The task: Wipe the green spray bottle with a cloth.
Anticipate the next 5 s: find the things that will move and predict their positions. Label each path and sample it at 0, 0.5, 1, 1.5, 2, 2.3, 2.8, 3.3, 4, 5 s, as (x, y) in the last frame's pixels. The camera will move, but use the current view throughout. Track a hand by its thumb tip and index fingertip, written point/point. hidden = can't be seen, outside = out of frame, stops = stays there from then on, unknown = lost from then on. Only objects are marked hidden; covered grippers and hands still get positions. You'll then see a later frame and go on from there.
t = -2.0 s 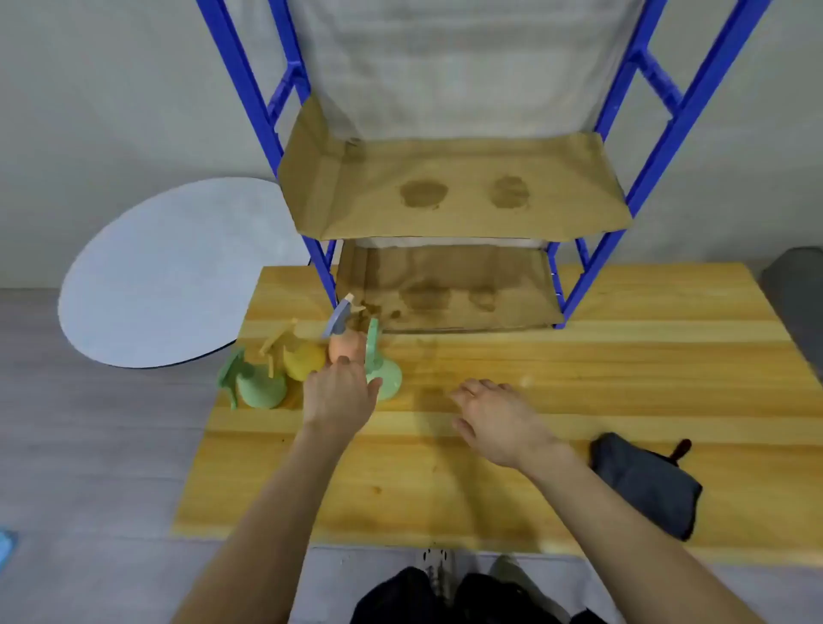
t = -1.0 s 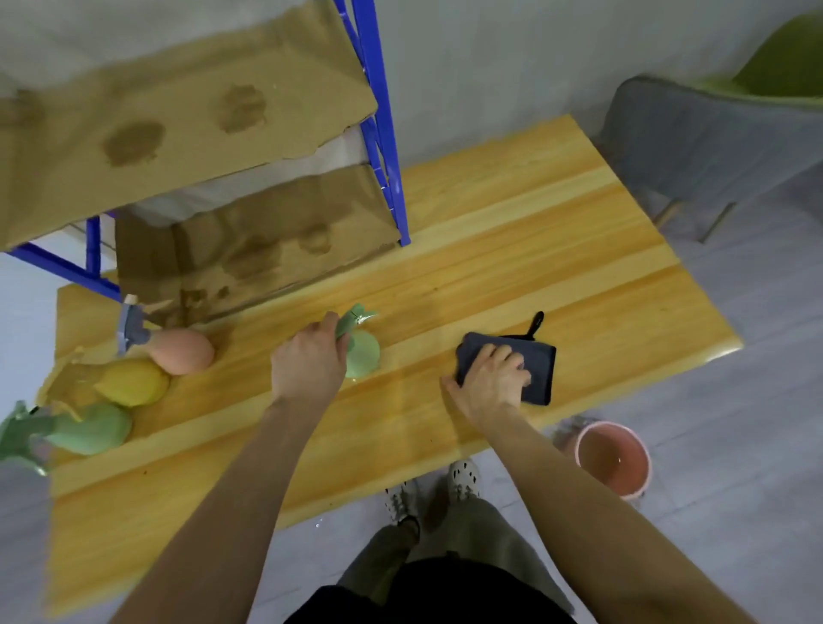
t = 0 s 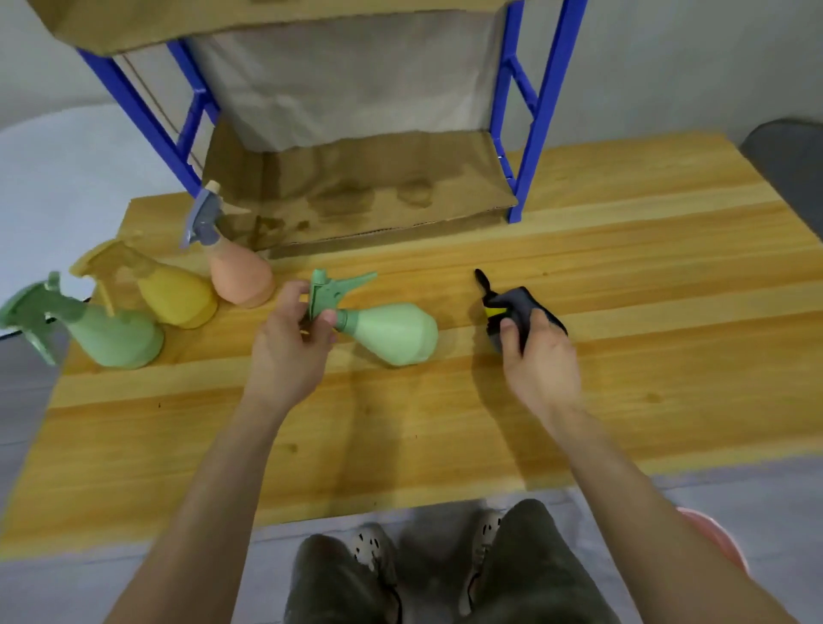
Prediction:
light green spray bottle: (386, 329) (375, 407) (350, 458) (336, 457) (361, 464) (346, 460) (365, 451) (371, 444) (360, 442) (315, 425)
dark gray cloth: (519, 314) (455, 348) (385, 416) (380, 433) (389, 415) (385, 435) (408, 429) (448, 424) (402, 432) (357, 420)
left hand: (324, 309)/(318, 301) (306, 393)/(288, 365) (302, 433)/(268, 394) (308, 438)/(279, 404) (310, 446)/(278, 411) (314, 447)/(282, 412) (320, 440)/(288, 404) (315, 433)/(279, 393) (307, 438)/(321, 420) (317, 421)/(317, 406)
right hand: (511, 322)/(522, 333) (460, 352)/(471, 342) (358, 451)/(386, 368) (364, 448)/(374, 415) (372, 403)/(379, 409) (376, 442)/(378, 406) (402, 437)/(408, 395) (448, 420)/(446, 400) (385, 449)/(388, 399) (347, 426)/(353, 392)

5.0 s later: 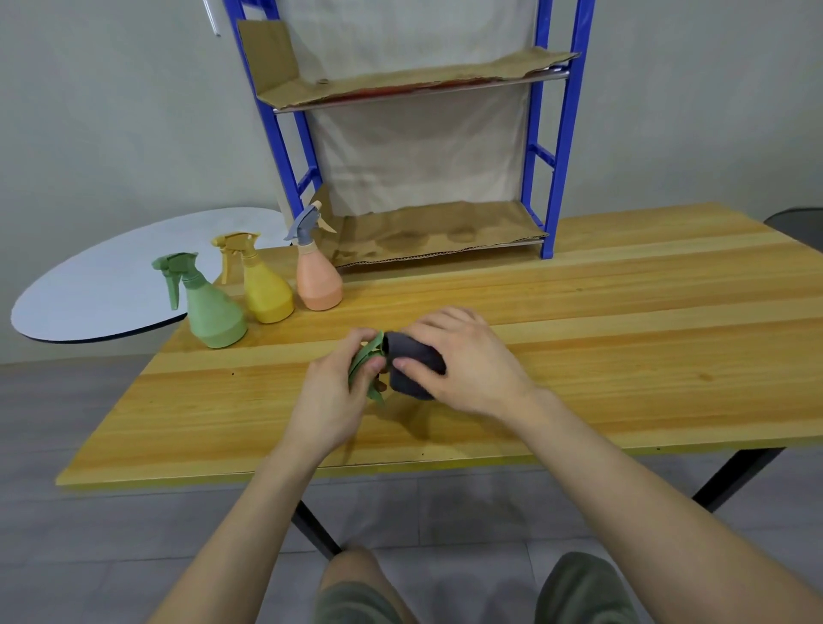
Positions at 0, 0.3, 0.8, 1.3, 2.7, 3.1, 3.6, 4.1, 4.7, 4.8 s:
light green spray bottle: (375, 356) (419, 364) (421, 363) (420, 361) (376, 376) (387, 374) (434, 373) (392, 373) (426, 369) (423, 368)
dark gray cloth: (411, 363) (454, 338) (456, 338) (491, 350) (407, 357) (419, 360) (481, 336) (434, 370) (497, 367) (496, 367)
left hand: (377, 355)/(379, 341) (377, 357)/(379, 339) (376, 352)/(378, 344) (360, 348)/(357, 344) (363, 348)/(360, 344) (370, 353)/(367, 344) (382, 369)/(386, 352) (366, 346)/(365, 346) (365, 356)/(366, 339) (357, 362)/(375, 328)
right hand: (404, 356)/(409, 340) (442, 318)/(449, 325) (449, 327)/(455, 319) (489, 342)/(488, 331) (396, 371)/(398, 342) (407, 365)/(407, 339) (477, 311)/(477, 316) (431, 401)/(425, 342) (500, 380)/(505, 350) (499, 379)/(505, 345)

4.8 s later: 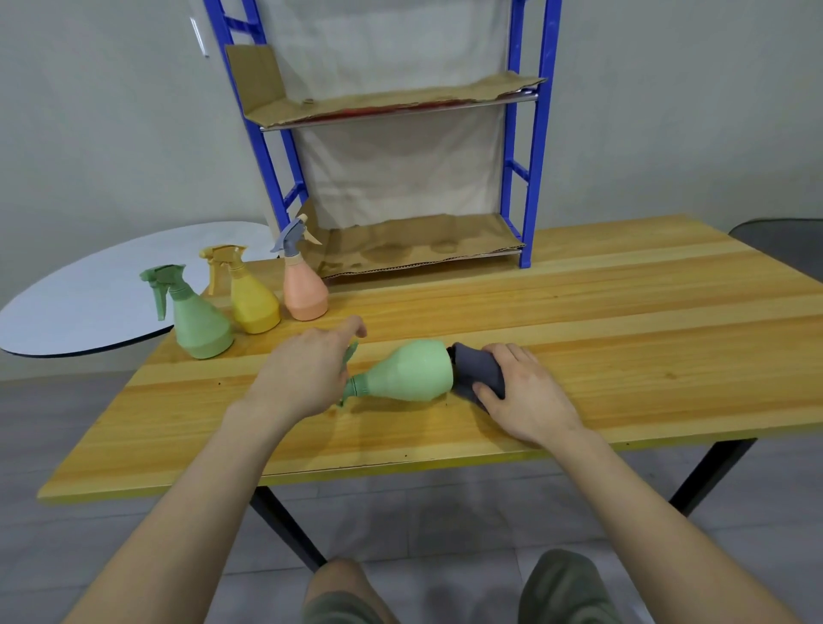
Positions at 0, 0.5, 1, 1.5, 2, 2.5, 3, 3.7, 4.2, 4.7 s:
light green spray bottle: (405, 373) (412, 361) (399, 353) (393, 355) (375, 354) (385, 356) (393, 356) (398, 373) (411, 330) (403, 372)
dark gray cloth: (476, 371) (479, 371) (443, 331) (442, 336) (416, 332) (446, 328) (438, 328) (504, 367) (506, 364) (432, 299)
left hand: (342, 368)/(359, 335) (426, 398)/(405, 338) (427, 398)/(397, 314) (410, 396)/(381, 327) (412, 394)/(368, 328) (415, 399)/(372, 329) (423, 398)/(381, 327) (372, 365)/(407, 347) (413, 390)/(452, 368) (388, 312)/(399, 299)
right hand: (479, 382)/(484, 350) (478, 381)/(486, 347) (441, 333)/(439, 305) (435, 306)/(432, 302) (408, 339)/(410, 301) (442, 344)/(429, 287) (427, 306)/(420, 297) (486, 372)/(510, 361) (498, 371)/(507, 355) (418, 305)/(437, 263)

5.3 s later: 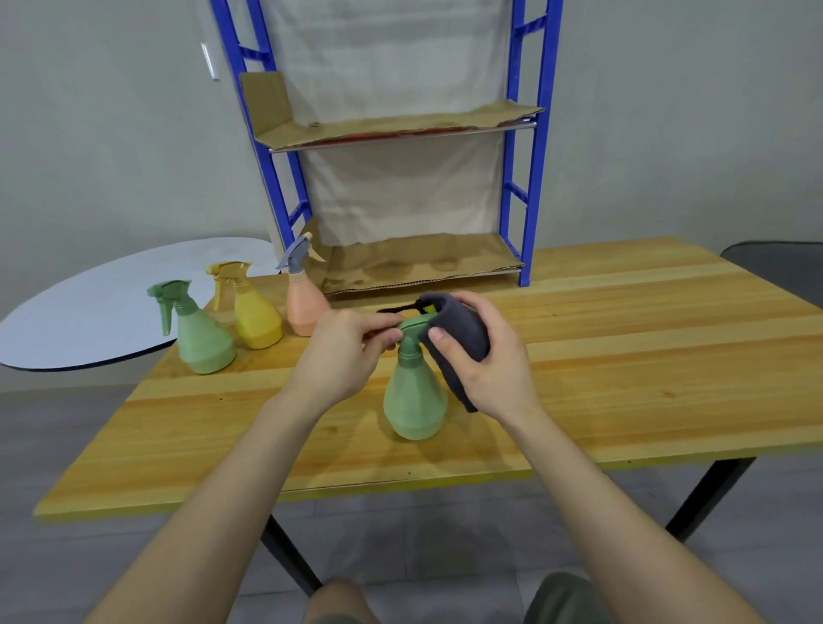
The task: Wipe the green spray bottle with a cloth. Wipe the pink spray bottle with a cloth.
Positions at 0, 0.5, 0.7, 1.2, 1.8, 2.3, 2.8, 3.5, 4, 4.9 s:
light green spray bottle: (414, 390) (417, 392) (415, 394) (413, 392) (410, 393) (407, 395) (404, 393) (393, 377) (436, 335) (532, 291)
dark gray cloth: (458, 336) (467, 314) (447, 329) (510, 344) (473, 302) (398, 320) (431, 331) (454, 386) (497, 382) (498, 379)
left hand: (395, 328)/(402, 313) (404, 330)/(408, 316) (403, 330)/(407, 320) (377, 305)/(396, 289) (372, 336)/(372, 322) (364, 348)/(365, 337) (362, 347)/(362, 335) (376, 342)/(361, 337) (440, 276)/(428, 287) (528, 278)/(506, 273)
right hand: (436, 331)/(447, 301) (451, 315)/(455, 277) (428, 327)/(429, 300) (507, 320)/(511, 317) (462, 289)/(465, 263) (378, 329)/(394, 316) (401, 333)/(427, 304) (440, 395)/(452, 370) (494, 394)/(507, 387) (499, 385)/(508, 380)

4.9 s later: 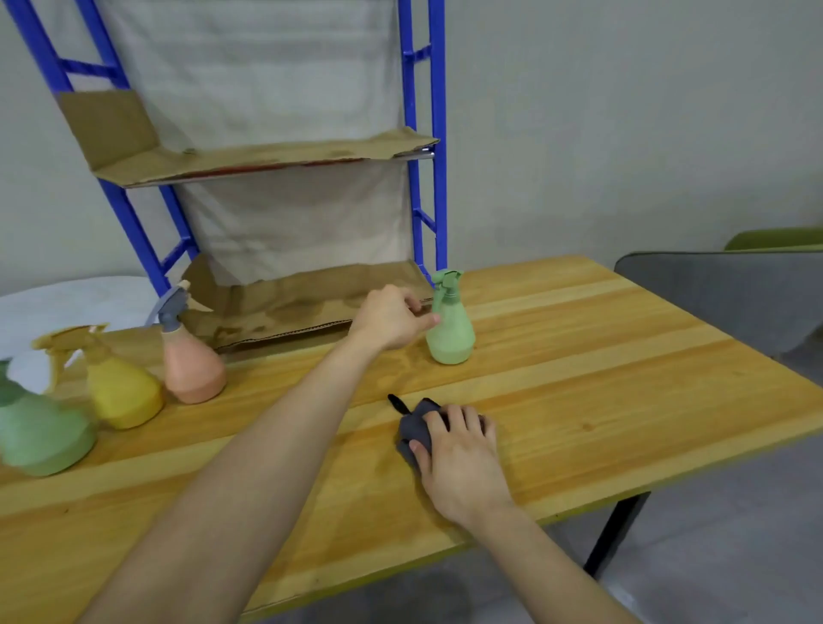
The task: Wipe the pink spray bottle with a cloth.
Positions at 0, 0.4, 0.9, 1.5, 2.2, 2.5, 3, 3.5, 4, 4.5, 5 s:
dark gray cloth: (419, 430) (305, 435) (306, 423) (374, 438) (268, 484) (290, 465) (280, 470) (323, 452) (366, 484) (369, 464) (315, 429)
pink spray bottle: (190, 360) (190, 360) (184, 367) (279, 474) (210, 504) (232, 495) (226, 455) (275, 459) (278, 501) (252, 508) (256, 495)
left hand: (441, 316)/(419, 311) (200, 310)/(172, 294) (196, 310)/(182, 318) (250, 403)/(249, 397) (205, 470)/(204, 456) (217, 451)/(216, 428) (241, 437)/(245, 417) (258, 408)/(253, 389) (256, 414)/(264, 383) (264, 381)/(271, 401) (241, 401)/(253, 397)
right hand: (419, 439)/(431, 428) (301, 431)/(315, 408) (300, 426)/(316, 407) (378, 422)/(377, 399) (263, 489)/(262, 449) (286, 460)/(285, 432) (277, 484)/(282, 430) (314, 483)/(318, 421) (352, 481)/(351, 455) (361, 482)/(374, 448) (316, 421)/(313, 394)

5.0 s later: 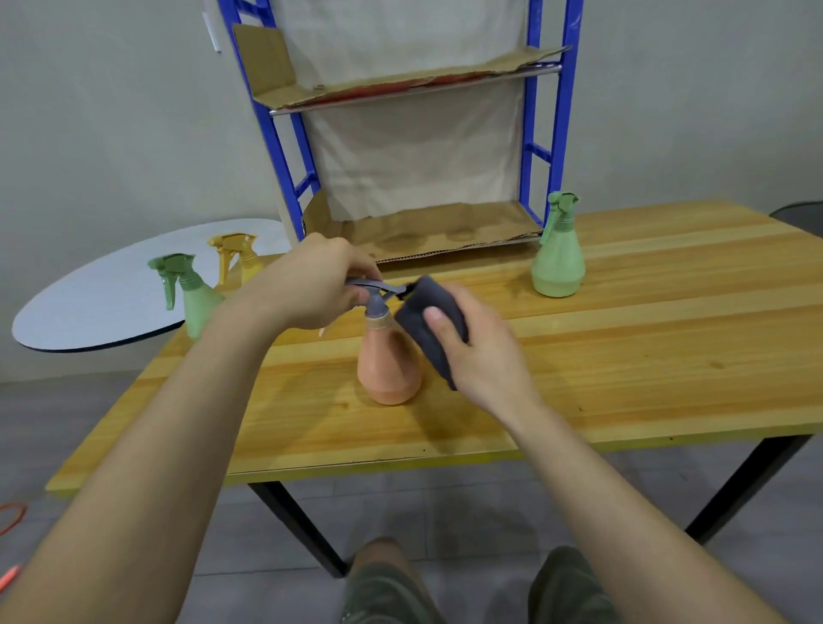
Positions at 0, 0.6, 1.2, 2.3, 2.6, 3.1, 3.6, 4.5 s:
dark gray cloth: (430, 323) (424, 356) (470, 365) (429, 339) (461, 371) (487, 365) (439, 380) (462, 367)
pink spray bottle: (387, 355) (371, 361) (408, 360) (388, 361) (398, 361) (401, 354) (385, 352) (413, 377)
left hand: (368, 291)/(378, 290) (350, 297)/(366, 289) (415, 288)/(416, 293) (384, 294)/(403, 288) (379, 304)/(383, 284) (385, 280)/(408, 281) (356, 286)/(385, 286) (420, 304)/(413, 291)
right hand: (432, 314)/(429, 294) (428, 352)/(420, 332) (472, 377)/(472, 345) (431, 345)/(432, 314) (467, 371)/(461, 355) (492, 370)/(493, 337) (448, 379)/(436, 345) (469, 379)/(469, 349)

